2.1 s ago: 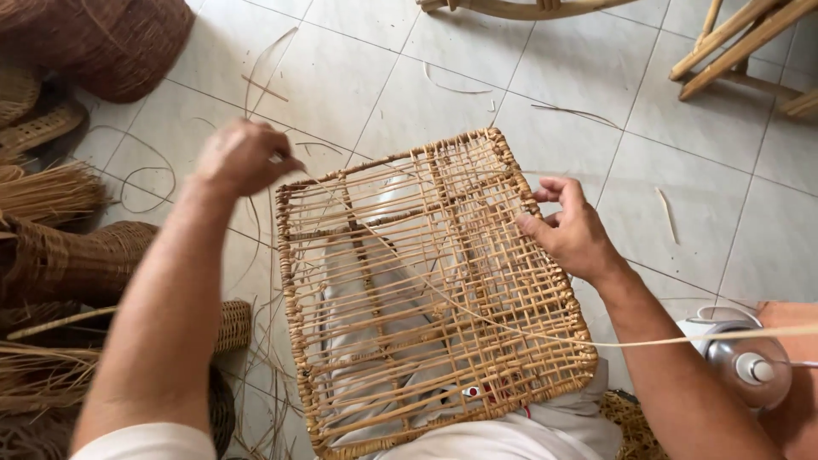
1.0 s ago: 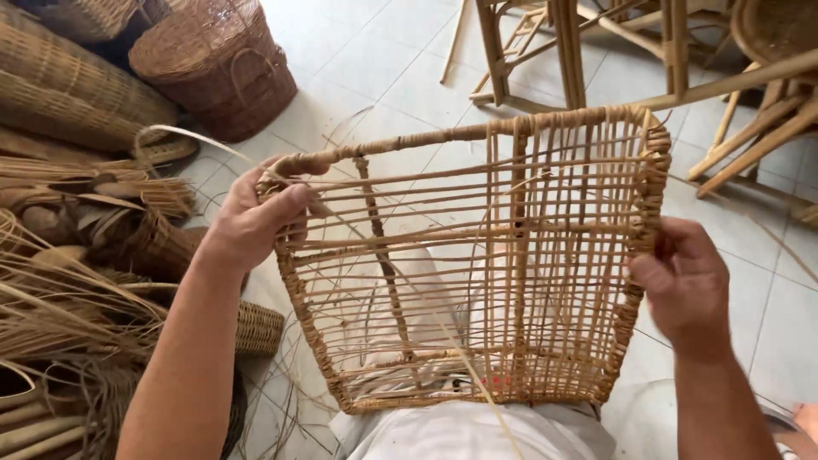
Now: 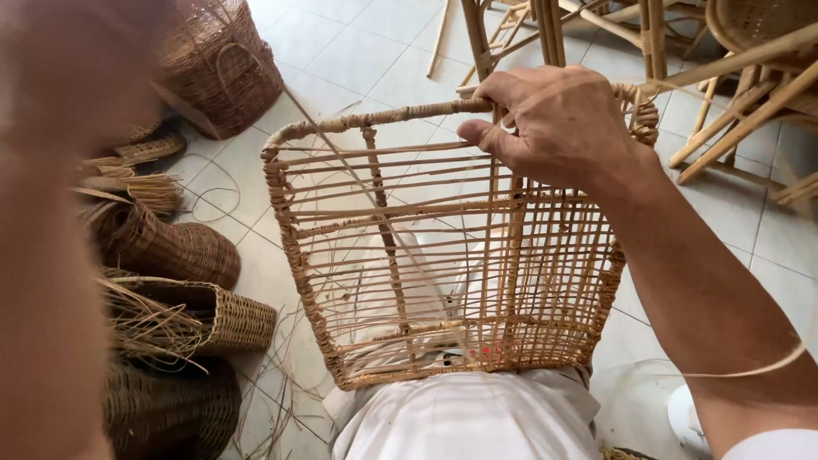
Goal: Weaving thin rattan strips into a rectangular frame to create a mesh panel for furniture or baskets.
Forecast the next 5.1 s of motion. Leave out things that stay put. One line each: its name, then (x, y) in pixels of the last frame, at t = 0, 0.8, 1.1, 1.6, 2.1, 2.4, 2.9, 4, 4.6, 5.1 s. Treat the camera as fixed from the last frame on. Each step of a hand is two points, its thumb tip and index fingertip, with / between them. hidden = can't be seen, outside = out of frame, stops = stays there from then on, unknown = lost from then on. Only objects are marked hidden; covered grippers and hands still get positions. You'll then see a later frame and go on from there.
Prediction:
rectangular woven rattan frame: (454, 243) (461, 239) (459, 241) (456, 242) (454, 243) (454, 236) (444, 227) (440, 240) (422, 235) (427, 241)
long thin rattan strip: (377, 211) (346, 224) (371, 228) (161, 232) (371, 184) (409, 202) (402, 144) (355, 91) (343, 99) (357, 90)
left hand: (172, 13)/(168, 52) (256, 163)/(283, 116) (238, 113)/(263, 122) (216, 96)/(233, 50) (357, 192)/(391, 182) (402, 172)/(396, 172) (335, 78)/(296, 90) (449, 126)/(439, 111) (445, 126)/(436, 106) (450, 130)/(447, 110)
right hand: (463, 124)/(487, 101) (465, 138)/(488, 114) (462, 135)/(488, 112) (454, 141)/(482, 118) (453, 136)/(482, 116) (445, 128)/(476, 108) (449, 118)/(465, 108) (525, 203)/(534, 188) (474, 255)/(472, 232) (515, 200)/(518, 203)

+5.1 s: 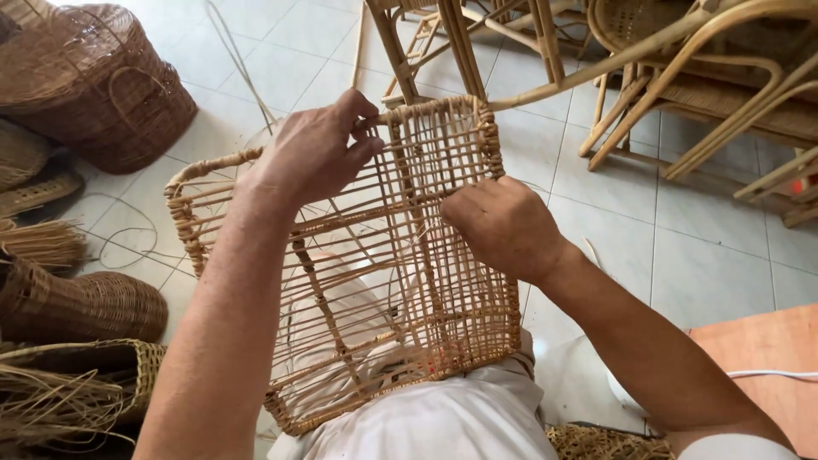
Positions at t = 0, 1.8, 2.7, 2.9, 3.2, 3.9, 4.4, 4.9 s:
rectangular woven rattan frame: (364, 262) (375, 269) (400, 287) (403, 286) (398, 292) (396, 292) (392, 286) (394, 283)
long thin rattan strip: (262, 109) hidden (334, 195) (336, 223) (354, 244) (364, 254) (360, 246) (358, 244)
right hand: (448, 209)/(451, 212) (391, 145)/(425, 124) (356, 164)/(365, 166) (374, 180)/(378, 180) (379, 199)/(382, 199) (346, 223)/(344, 224) (350, 219)/(348, 226) (345, 224)/(340, 225)

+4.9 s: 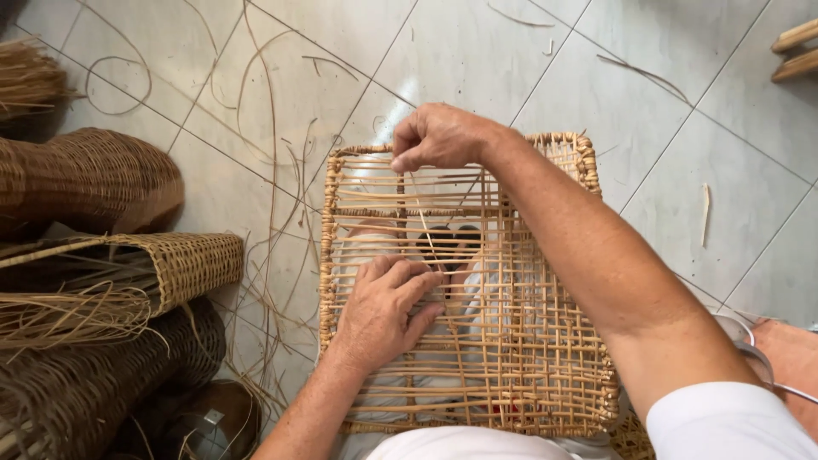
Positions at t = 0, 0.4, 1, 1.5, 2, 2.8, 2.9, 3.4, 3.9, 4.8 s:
long thin rattan strip: (419, 211) (422, 132) (445, 176) (440, 187) (437, 176) (439, 148) (450, 150) (453, 146) (445, 170) (433, 202)
left hand: (441, 308)/(442, 278) (435, 305)/(441, 273) (446, 307)/(446, 282) (443, 340)/(446, 304) (443, 237)/(429, 237) (439, 223)/(429, 230) (441, 224)/(431, 229) (446, 223)/(436, 213) (433, 237)/(440, 222) (444, 261)/(439, 264)
right hand: (401, 170)/(394, 169) (420, 138)/(433, 146) (431, 142)/(439, 140) (441, 181)/(437, 182) (440, 185)/(431, 186) (438, 169)/(450, 172) (447, 170)/(460, 173) (448, 169)/(453, 177) (440, 151)/(451, 157) (468, 241)/(469, 235)

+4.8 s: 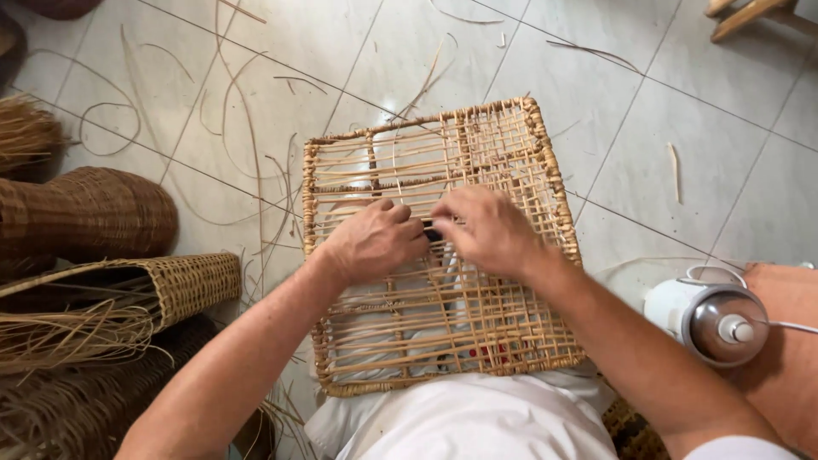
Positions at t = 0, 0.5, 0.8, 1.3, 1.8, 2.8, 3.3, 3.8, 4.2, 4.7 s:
rectangular woven rattan frame: (437, 249) (443, 259) (439, 264) (446, 259) (449, 265) (454, 268) (447, 269) (445, 262) (460, 264) (453, 257)
long thin rattan strip: (399, 185) (398, 177) (391, 169) (399, 138) (382, 125) (379, 132) (383, 127) (397, 152) (392, 141) (380, 125)
left hand: (417, 241)/(412, 244) (410, 239)/(414, 235) (383, 196)/(384, 186) (396, 145)/(391, 141) (384, 142)/(383, 139) (384, 140)/(385, 138) (388, 143)/(389, 137) (398, 171)/(395, 158) (394, 163)/(394, 152) (386, 142)/(382, 139)
right hand: (435, 217)/(436, 213) (434, 295)/(421, 263) (437, 295)/(420, 263) (437, 293)/(419, 266) (438, 289)/(420, 267) (423, 232)/(413, 212) (418, 247)/(409, 226) (410, 245)/(404, 220) (420, 155)/(422, 139) (412, 130)/(425, 122)

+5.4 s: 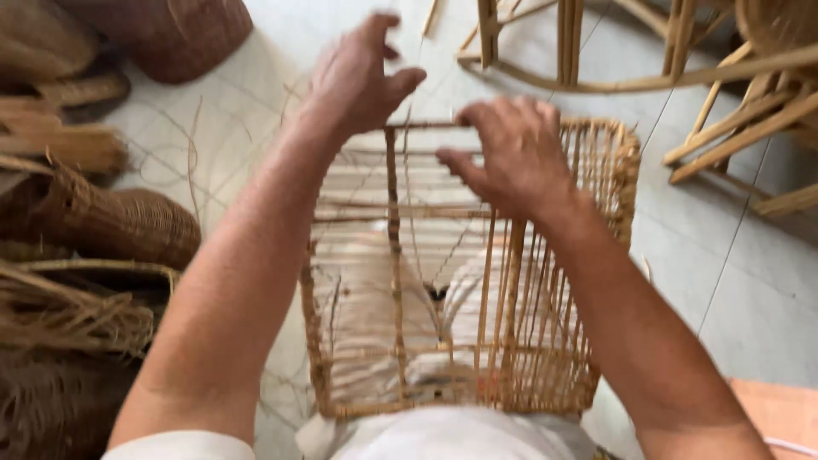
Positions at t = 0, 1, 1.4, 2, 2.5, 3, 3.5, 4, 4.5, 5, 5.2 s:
rectangular woven rattan frame: (463, 266) (437, 298) (438, 301) (441, 302) (443, 304) (444, 303) (449, 308) (449, 307) (449, 315) (447, 298) (430, 265)
long thin rattan strip: (406, 147) (407, 249) (408, 256) (408, 253) (407, 232) (406, 222) (411, 229) (408, 224) (411, 215) (408, 186) (376, 143)
left hand: (414, 72)/(397, 41) (400, 318)/(402, 306) (401, 316)/(403, 308) (396, 298)/(404, 290) (413, 277)/(416, 283) (405, 261)/(408, 256) (412, 221)/(413, 223) (399, 205)/(400, 206) (412, 205)/(407, 204) (407, 180)/(403, 182) (376, 142)/(373, 141)
right hand: (440, 152)/(465, 124) (422, 265)/(421, 260) (431, 293)/(429, 301) (428, 299)/(430, 302) (428, 298)/(434, 301) (421, 287)/(435, 299) (423, 294)/(436, 304) (429, 296)/(440, 304) (441, 287)/(439, 282) (559, 307)/(570, 282) (557, 302)/(552, 278)

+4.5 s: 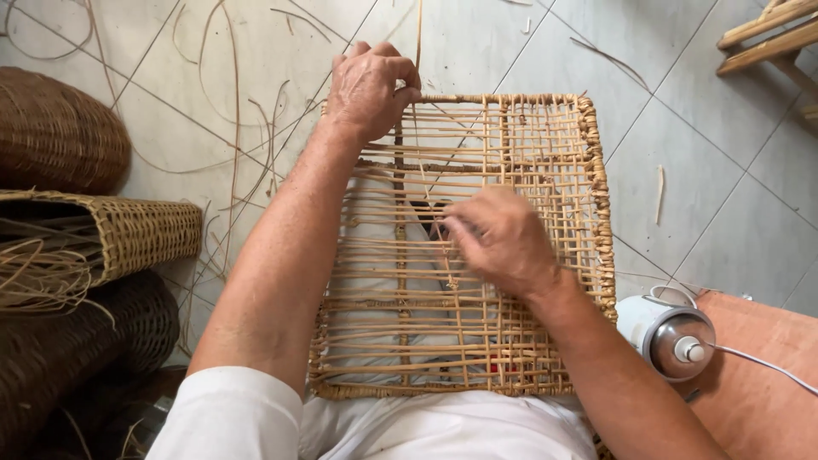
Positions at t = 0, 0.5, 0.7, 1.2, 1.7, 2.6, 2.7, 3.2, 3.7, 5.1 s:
rectangular woven rattan frame: (460, 245) (460, 226) (444, 189) (452, 140) (435, 286) (433, 264) (433, 261) (438, 270) (438, 277) (443, 267)
long thin rattan strip: (415, 109) (414, 65) outside outside (285, 314) (274, 257) (273, 250) (276, 248) (278, 254) (281, 258)
left hand: (418, 94)/(411, 91) (413, 54)/(408, 58) outside (125, 71)/(122, 75) (275, 321)/(276, 317) (281, 252)/(278, 249) (280, 249)/(278, 246) (280, 250)/(278, 248) (267, 256)/(272, 255) (277, 258)/(280, 254)
right hand: (457, 217)/(454, 210) (601, 249)/(612, 212) (604, 246)/(599, 212) outside (459, 165)/(462, 118) (430, 241)/(418, 215) (427, 241)/(416, 215) (435, 252)/(425, 218) (435, 255)/(430, 220) (390, 231)/(395, 208)

